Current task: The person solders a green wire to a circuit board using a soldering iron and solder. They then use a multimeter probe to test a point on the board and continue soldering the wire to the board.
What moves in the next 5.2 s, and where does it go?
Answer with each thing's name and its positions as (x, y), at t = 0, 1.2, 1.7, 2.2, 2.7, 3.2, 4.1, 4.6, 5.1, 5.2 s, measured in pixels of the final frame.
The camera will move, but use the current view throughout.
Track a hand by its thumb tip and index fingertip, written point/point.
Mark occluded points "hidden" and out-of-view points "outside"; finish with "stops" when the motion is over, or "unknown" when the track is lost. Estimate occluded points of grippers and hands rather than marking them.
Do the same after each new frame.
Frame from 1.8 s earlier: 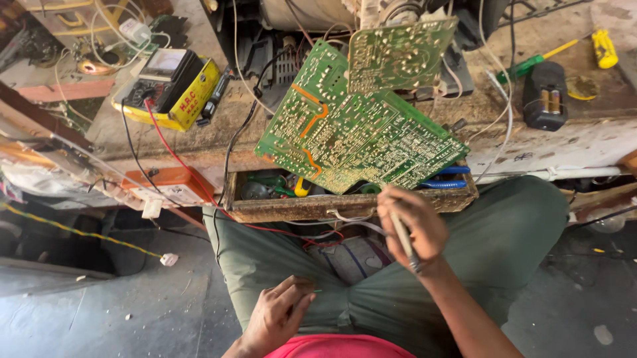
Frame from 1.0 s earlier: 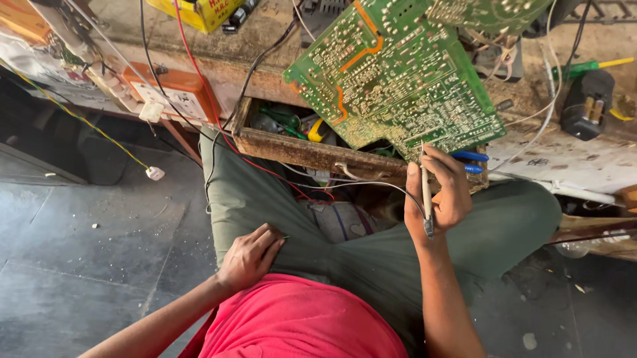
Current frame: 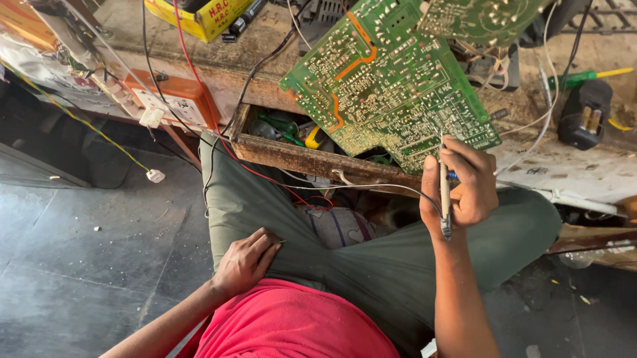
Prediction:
white multimeter probe: (444, 189) (427, 185) stops
right hand: (428, 154)/(442, 151) (411, 152)/(423, 148) stops

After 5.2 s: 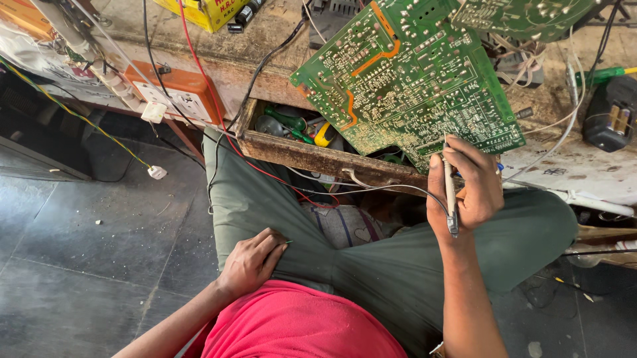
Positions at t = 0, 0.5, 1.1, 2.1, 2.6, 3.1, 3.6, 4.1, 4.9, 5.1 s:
white multimeter probe: (450, 189) (462, 192) stops
right hand: (434, 153)/(446, 150) (448, 160)/(458, 157) (443, 161)/(453, 157) stops

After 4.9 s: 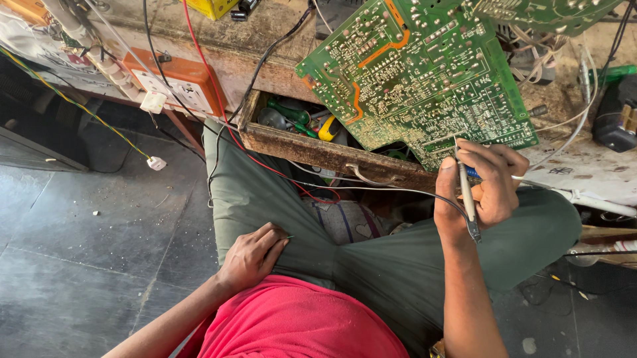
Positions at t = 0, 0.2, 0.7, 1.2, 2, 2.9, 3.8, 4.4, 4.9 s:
white multimeter probe: (467, 192) (467, 192) (467, 192) (467, 193) (466, 193) (512, 217) (459, 173) hidden hidden
short green wire: (290, 237) (290, 237) (290, 237) (290, 237) (290, 237) (334, 239) (452, 199) (461, 195) (463, 202)
left hand: (284, 244)/(283, 240) (284, 243)/(283, 239) (284, 243)/(284, 239) (284, 244)/(284, 239) (284, 244)/(283, 240) (339, 229)/(336, 224) (445, 167)/(442, 167) (464, 163)/(455, 155) (453, 177)/(446, 165)
right hand: (449, 159)/(457, 154) (448, 159)/(459, 156) (448, 161)/(459, 156) (448, 160)/(458, 155) (448, 160)/(456, 157) (506, 178)/(517, 176) (458, 190)/(469, 165) (469, 234)/(474, 216) (491, 219)/(491, 210)

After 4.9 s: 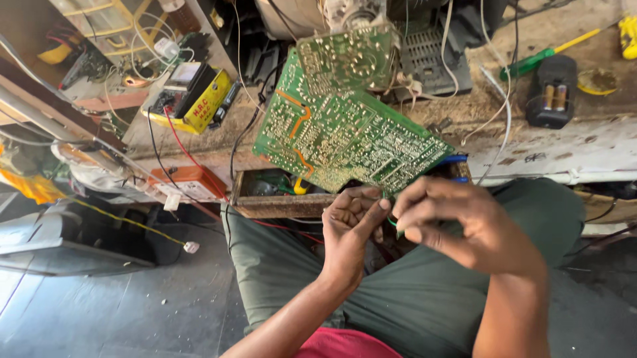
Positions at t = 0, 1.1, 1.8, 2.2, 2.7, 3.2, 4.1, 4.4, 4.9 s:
short green wire: (394, 225) (405, 202) (397, 199) (410, 184) (410, 181) stops
left hand: (386, 204)/(382, 194) (391, 201)/(397, 192) (393, 186)/(391, 181) (400, 169)/(397, 161) (401, 166)/(398, 157) stops
right hand: (412, 235)/(406, 227) (424, 187)/(429, 174) (415, 183)/(425, 176) (427, 158)/(433, 152) (423, 162)/(433, 159) (421, 162)/(432, 164) (416, 161)/(428, 163) stops

